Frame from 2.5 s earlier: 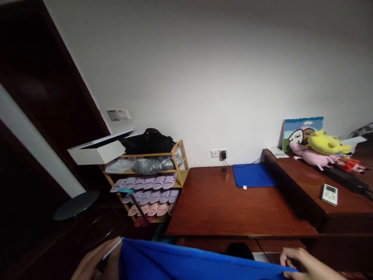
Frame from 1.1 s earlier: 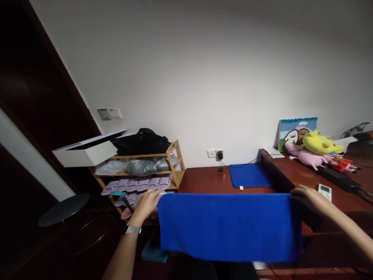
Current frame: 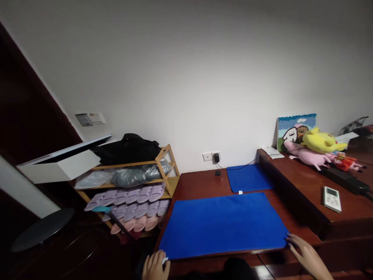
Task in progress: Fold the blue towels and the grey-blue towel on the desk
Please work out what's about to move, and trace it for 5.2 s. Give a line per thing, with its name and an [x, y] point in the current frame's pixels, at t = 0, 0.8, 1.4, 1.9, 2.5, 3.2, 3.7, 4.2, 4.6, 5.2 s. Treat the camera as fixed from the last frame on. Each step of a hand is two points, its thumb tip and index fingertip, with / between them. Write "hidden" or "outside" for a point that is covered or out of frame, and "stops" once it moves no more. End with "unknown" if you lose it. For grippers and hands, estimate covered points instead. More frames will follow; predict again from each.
left hand: [165, 259]/[168, 254] [182, 210]/[181, 203] [184, 209]/[181, 201] unknown
right hand: [289, 243]/[284, 239] [255, 202]/[255, 194] [259, 202]/[261, 194] [213, 204]/[215, 196] [251, 202]/[252, 196] [249, 199]/[250, 192] [213, 207]/[215, 199] [266, 203]/[267, 196] [245, 198]/[247, 192] [226, 205]/[227, 197]

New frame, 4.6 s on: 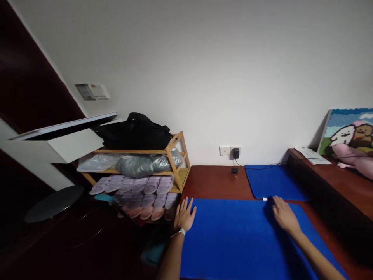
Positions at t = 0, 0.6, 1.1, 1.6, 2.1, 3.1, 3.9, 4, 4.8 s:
left hand: [194, 207]/[192, 198] [194, 207]/[192, 197] [194, 206]/[192, 197] [194, 206]/[192, 197] [194, 206]/[192, 197] [192, 237]/[192, 222] unknown
right hand: [272, 207]/[272, 198] [246, 212]/[247, 201] [291, 212]/[290, 203] [215, 214]/[218, 202] [280, 215]/[281, 204] [205, 242]/[209, 223] [306, 243]/[308, 229] [307, 243]/[309, 229] [230, 247]/[232, 228]

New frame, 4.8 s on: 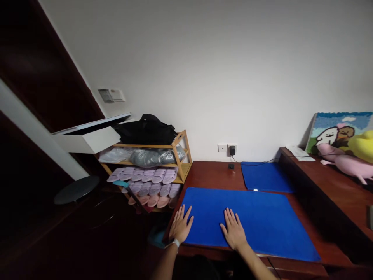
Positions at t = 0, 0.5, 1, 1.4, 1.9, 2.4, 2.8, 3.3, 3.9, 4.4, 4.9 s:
blue towel: [240, 219] [240, 219] [240, 219] [240, 219] [240, 219] [230, 216] [220, 220] [207, 220] [207, 221] [207, 221] [219, 217]
left hand: [192, 216]/[190, 206] [191, 215]/[190, 205] [189, 215]/[189, 205] [221, 217]/[221, 212] [305, 252]/[307, 248] [280, 244]/[277, 236] [208, 234]/[205, 236] [170, 240]/[173, 241] [172, 242]/[174, 236] [170, 227]/[171, 226] [173, 201]/[176, 198]
right hand: [221, 224]/[224, 211] [294, 226]/[292, 217] [283, 201]/[282, 195] [285, 200]/[282, 194] [286, 199]/[281, 194] [277, 186]/[275, 186] [218, 176]/[215, 175] [188, 189]/[186, 190] [189, 189]/[186, 190] [210, 180]/[208, 178] [253, 177]/[249, 175]

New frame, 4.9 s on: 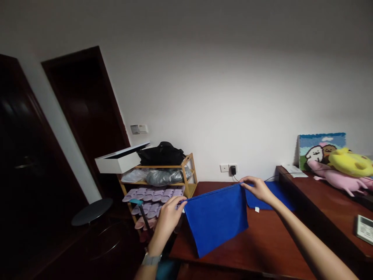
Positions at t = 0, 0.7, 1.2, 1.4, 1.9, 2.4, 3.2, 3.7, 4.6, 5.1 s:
blue towel: [219, 218] [230, 226] [233, 229] [234, 225] [235, 227] [265, 231] [225, 226] stops
left hand: [185, 200]/[187, 200] [197, 200]/[199, 198] [197, 193]/[198, 189] [197, 192]/[195, 187] [202, 198]/[201, 194] [234, 230]/[237, 238] [200, 241]/[200, 244] [195, 246]/[198, 247] [212, 227]/[214, 225] [242, 213]/[242, 208]
right hand: [241, 183]/[239, 183] [257, 194]/[256, 194] [263, 198]/[261, 197] [266, 197]/[263, 194] [271, 203]/[268, 201] [273, 184]/[273, 182] [245, 245]/[246, 235] [249, 253]/[251, 242] [242, 212]/[244, 206] [243, 215]/[244, 207]

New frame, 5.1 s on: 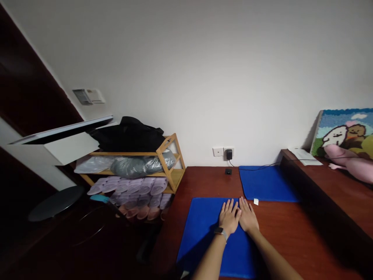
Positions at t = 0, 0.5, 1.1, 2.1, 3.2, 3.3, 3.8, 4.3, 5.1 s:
left hand: [238, 211]/[237, 202] [202, 205]/[201, 197] [202, 205]/[201, 196] [210, 207]/[208, 198] [220, 209]/[219, 198] [234, 215]/[234, 202] [205, 222]/[202, 209] [203, 223]/[199, 210] [245, 238]/[244, 221]
right hand: [239, 210]/[239, 200] [238, 209]/[240, 199] [238, 209]/[241, 199] [239, 210]/[241, 200] [238, 213]/[241, 203] [238, 215]/[240, 204] [238, 214]/[241, 204] [240, 226]/[243, 214] [242, 236]/[240, 220]

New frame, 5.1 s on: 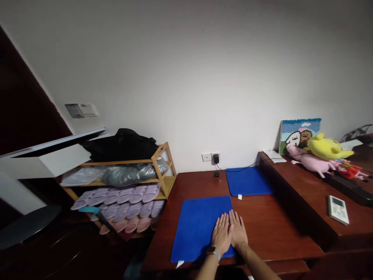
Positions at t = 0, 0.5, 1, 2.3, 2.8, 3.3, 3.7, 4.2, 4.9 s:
left hand: [231, 226]/[230, 213] [190, 240]/[185, 227] [190, 240]/[184, 227] [187, 250]/[182, 233] [186, 250]/[182, 234] [229, 228]/[227, 215] [199, 229]/[194, 218] [194, 232]/[189, 219] [227, 218]/[224, 207]
right hand: [229, 227]/[228, 214] [228, 222]/[230, 212] [231, 242]/[233, 228] [232, 240]/[234, 227] [230, 229]/[232, 218] [231, 231]/[230, 218] [230, 230]/[232, 218] [228, 216]/[230, 207] [228, 217]/[229, 207]

